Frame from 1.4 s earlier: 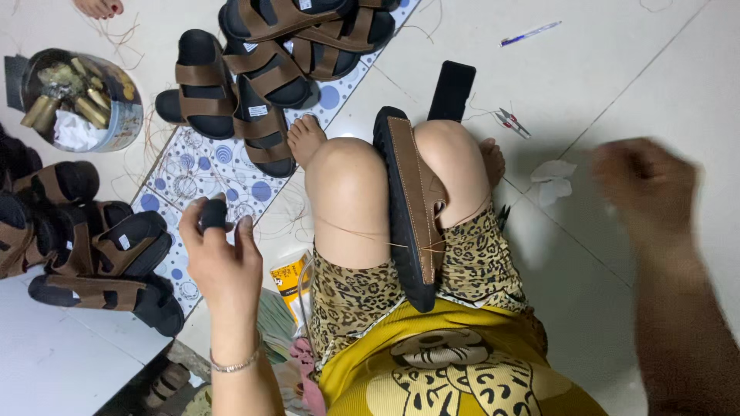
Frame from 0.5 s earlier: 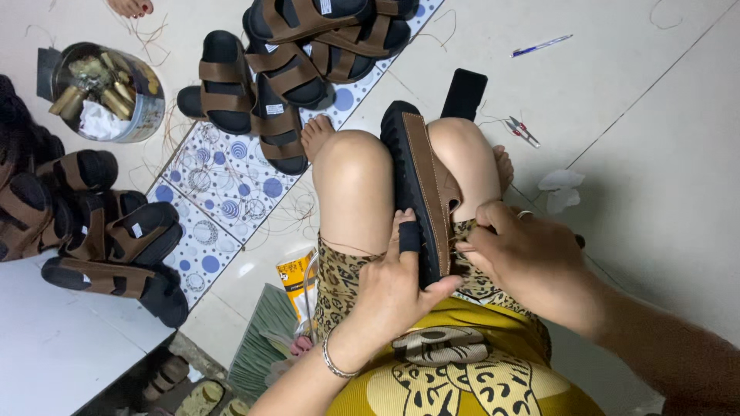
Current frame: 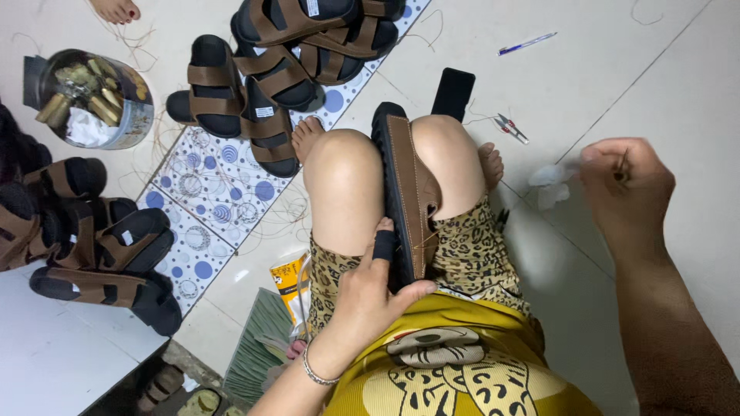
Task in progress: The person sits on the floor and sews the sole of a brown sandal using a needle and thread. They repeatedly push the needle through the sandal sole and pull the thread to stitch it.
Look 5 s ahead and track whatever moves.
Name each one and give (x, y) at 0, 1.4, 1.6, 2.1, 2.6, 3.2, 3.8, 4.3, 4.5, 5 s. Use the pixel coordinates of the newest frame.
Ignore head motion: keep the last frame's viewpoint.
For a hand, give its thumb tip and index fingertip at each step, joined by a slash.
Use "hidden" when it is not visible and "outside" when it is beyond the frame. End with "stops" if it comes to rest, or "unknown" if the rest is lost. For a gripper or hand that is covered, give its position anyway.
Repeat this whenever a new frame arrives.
brown sandal with black sole: (404, 201) (402, 195) (402, 195) (402, 195) (404, 194) (401, 183) (407, 192) stops
sewing awl needle with handle: (621, 171) (477, 257) (478, 243) (551, 190) (457, 230) (429, 234) (437, 235) (593, 202) (469, 245) (520, 223)
tan sewing thread: (437, 235) (387, 229) (382, 228) (391, 247) (395, 237) (396, 239) (397, 241) (395, 241) (404, 239) (406, 232)
left hand: (431, 286)/(384, 223) (281, 144)/(302, 167) (231, 157)/(253, 147) (238, 187)/(247, 200) (403, 258)/(387, 201) (415, 259)/(386, 197) (387, 243)/(384, 237) (372, 238)/(361, 207) (389, 243)/(370, 217) (376, 240)/(360, 225)
right hand: (593, 159)/(589, 165) (462, 255)/(452, 257) (445, 242)/(430, 259) (537, 161)/(556, 124) (461, 247)/(427, 226) (428, 238)/(429, 230) (427, 241)/(408, 214) (578, 205)/(552, 190) (440, 263)/(442, 243) (486, 229)/(476, 214)

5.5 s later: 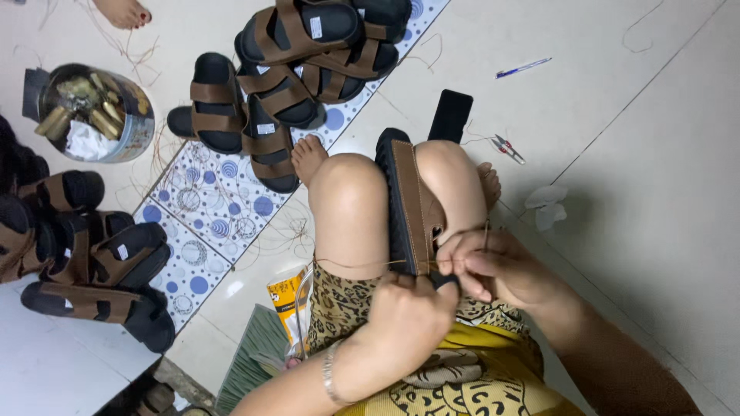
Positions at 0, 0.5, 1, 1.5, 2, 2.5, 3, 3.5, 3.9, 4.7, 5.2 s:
sewing awl needle with handle: (486, 252) (486, 269) (486, 282) (471, 232) (474, 242) (455, 255) (432, 254) (440, 251) (536, 249) (473, 250) (486, 257)
tan sewing thread: (416, 262) (411, 259) (419, 262) (391, 245) (389, 258) (395, 261) (392, 259) (389, 258) (414, 252) (413, 250) (420, 251)
left hand: (443, 285)/(435, 306) (369, 255)/(366, 232) (359, 228)/(385, 221) (259, 177)/(273, 173) (289, 222)/(279, 209) (415, 284)/(389, 208) (416, 283)/(390, 214) (364, 282)/(371, 289) (376, 257)/(373, 239) (393, 270)/(385, 263) (385, 275)/(358, 294)
right hand: (470, 263)/(458, 273) (557, 174)/(549, 172) (457, 281)/(449, 278) (459, 213)/(459, 251) (469, 274)/(447, 236) (462, 261)/(428, 247) (431, 262)/(433, 250) (436, 262)/(419, 234) (542, 261)/(507, 236) (448, 247)/(441, 244) (455, 265)/(461, 261)

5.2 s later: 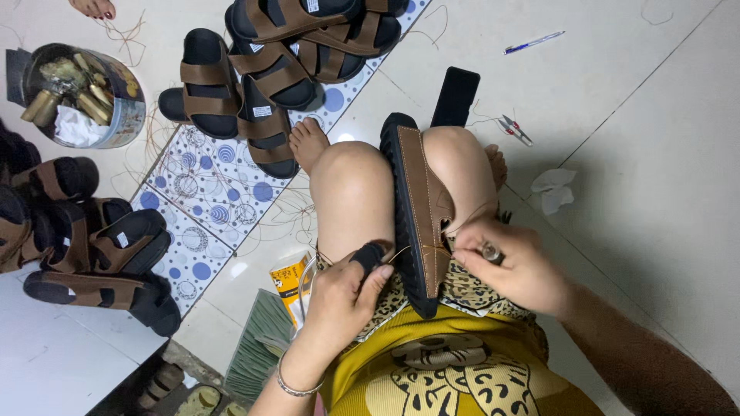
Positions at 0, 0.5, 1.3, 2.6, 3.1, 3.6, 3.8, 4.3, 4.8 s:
brown sandal with black sole: (415, 213) (415, 213) (415, 213) (415, 213) (415, 213) (415, 213) (415, 213) (391, 198) (393, 233)
sewing awl needle with handle: (490, 252) (503, 251) (487, 240) (497, 248) (466, 272) (560, 216) (508, 226) (518, 271) (439, 313)
tan sewing thread: (422, 246) (424, 246) (419, 246) (424, 248) (388, 239) (402, 246) (391, 241) (401, 239) hidden
left hand: (386, 270)/(359, 289) (383, 268)/(355, 290) (382, 270)/(357, 290) (301, 232)/(334, 209) (186, 151)/(206, 137) (219, 210)/(210, 216) (246, 234)/(235, 243) (400, 267)/(368, 263) (391, 314)/(369, 296)
right hand: (458, 259)/(464, 256) (479, 238)/(465, 231) (456, 237)/(455, 255) (468, 241)/(462, 221) (448, 257)/(438, 278) (544, 174)/(538, 164) (484, 210)/(479, 198) (496, 260)/(484, 249) (411, 317)/(413, 266)

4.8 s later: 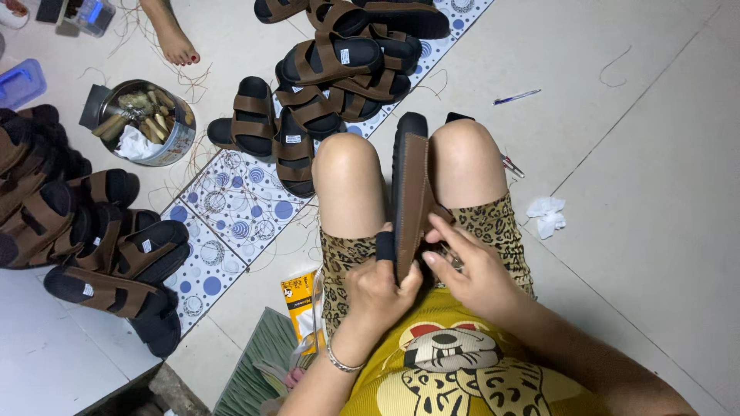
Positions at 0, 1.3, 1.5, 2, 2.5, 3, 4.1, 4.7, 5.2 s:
brown sandal with black sole: (413, 196) (426, 221) (426, 226) (423, 225) (421, 226) (427, 220) (442, 213) (437, 206) (437, 206)
sewing awl needle with handle: (453, 257) (486, 247) (540, 217) (467, 270) (456, 259) (450, 259) (477, 264) (496, 260) (480, 256)
left hand: (411, 261)/(392, 244) (442, 289)/(410, 283) (446, 300)/(413, 298) (436, 301)/(411, 297) (438, 301)/(412, 297) (455, 304)/(416, 294) (418, 260)/(419, 244) (395, 247)/(395, 236) (430, 255)/(408, 221)
right hand: (429, 260)/(431, 217) (465, 241)/(467, 260) (523, 220)/(526, 210) (469, 276)/(442, 254) (466, 270)/(439, 251) (445, 271)/(439, 246) (498, 287)/(464, 248) (472, 271)/(465, 255) (451, 260)/(457, 258)

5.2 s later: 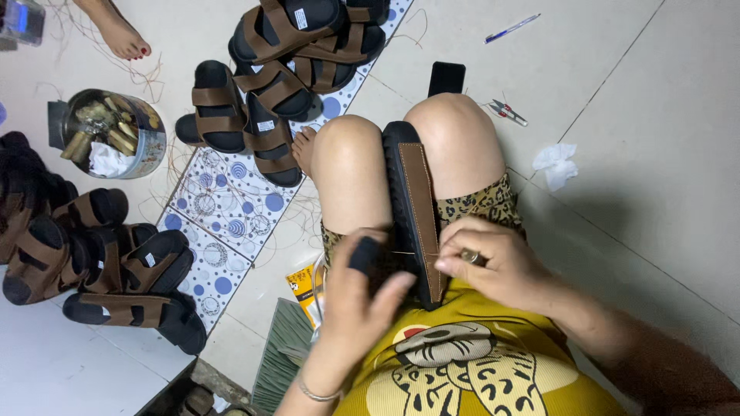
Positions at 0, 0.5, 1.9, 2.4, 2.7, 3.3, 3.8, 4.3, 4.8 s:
brown sandal with black sole: (414, 213) (419, 211) (407, 211) (407, 211) (407, 211) (410, 206) (410, 204) (406, 199) (413, 205)
sewing awl needle with handle: (471, 257) (497, 253) (456, 236) (533, 210) (464, 245) (464, 248) (468, 251) (439, 246) (449, 245)
tan sewing thread: (422, 254) (444, 247) (385, 247) (411, 263) (407, 256) stops
left hand: (410, 274)/(383, 237) (449, 295)/(402, 277) (268, 170)/(283, 166) (260, 217)/(248, 213) (388, 256)/(366, 203) (421, 273)/(392, 204) (421, 271)/(397, 208) (422, 271)/(393, 206) (384, 265)/(384, 259)
right hand: (439, 264)/(445, 262) (482, 263)/(463, 243) (429, 234)/(434, 259) (510, 210)/(497, 185) (468, 256)/(436, 233) (474, 260)/(437, 244) (500, 269)/(445, 249) (451, 249)/(435, 245) (446, 259)/(441, 238)

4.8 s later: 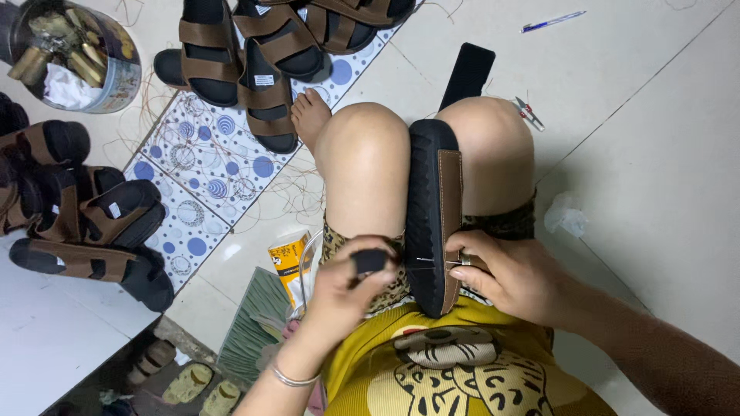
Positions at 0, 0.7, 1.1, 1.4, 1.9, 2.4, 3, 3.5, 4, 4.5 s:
sewing awl needle with handle: (462, 260) (489, 262) (522, 275) (516, 283) (504, 280) (485, 283) (739, 168) (512, 290) (571, 209) (486, 258)
tan sewing thread: (416, 267) (430, 270) (434, 263) (437, 261) (449, 265) (425, 258) (431, 268) (425, 247) (415, 260) (420, 256)
left hand: (394, 276)/(394, 268) (414, 275)/(414, 253) (371, 250)/(377, 240) (341, 245)/(342, 231) (430, 295)/(424, 297) (480, 349)/(453, 342) (387, 317)/(362, 337) (330, 163)/(338, 135) (249, 166)/(265, 191) (430, 286)/(411, 202)
right hand: (456, 275)/(455, 251) (502, 276)/(464, 240) (500, 287)/(473, 247) (510, 290)/(480, 278) (467, 283)/(474, 280) (462, 269)/(440, 269) (716, 152)/(730, 132) (480, 280)/(477, 295) (536, 198)/(535, 183) (488, 275)/(458, 250)

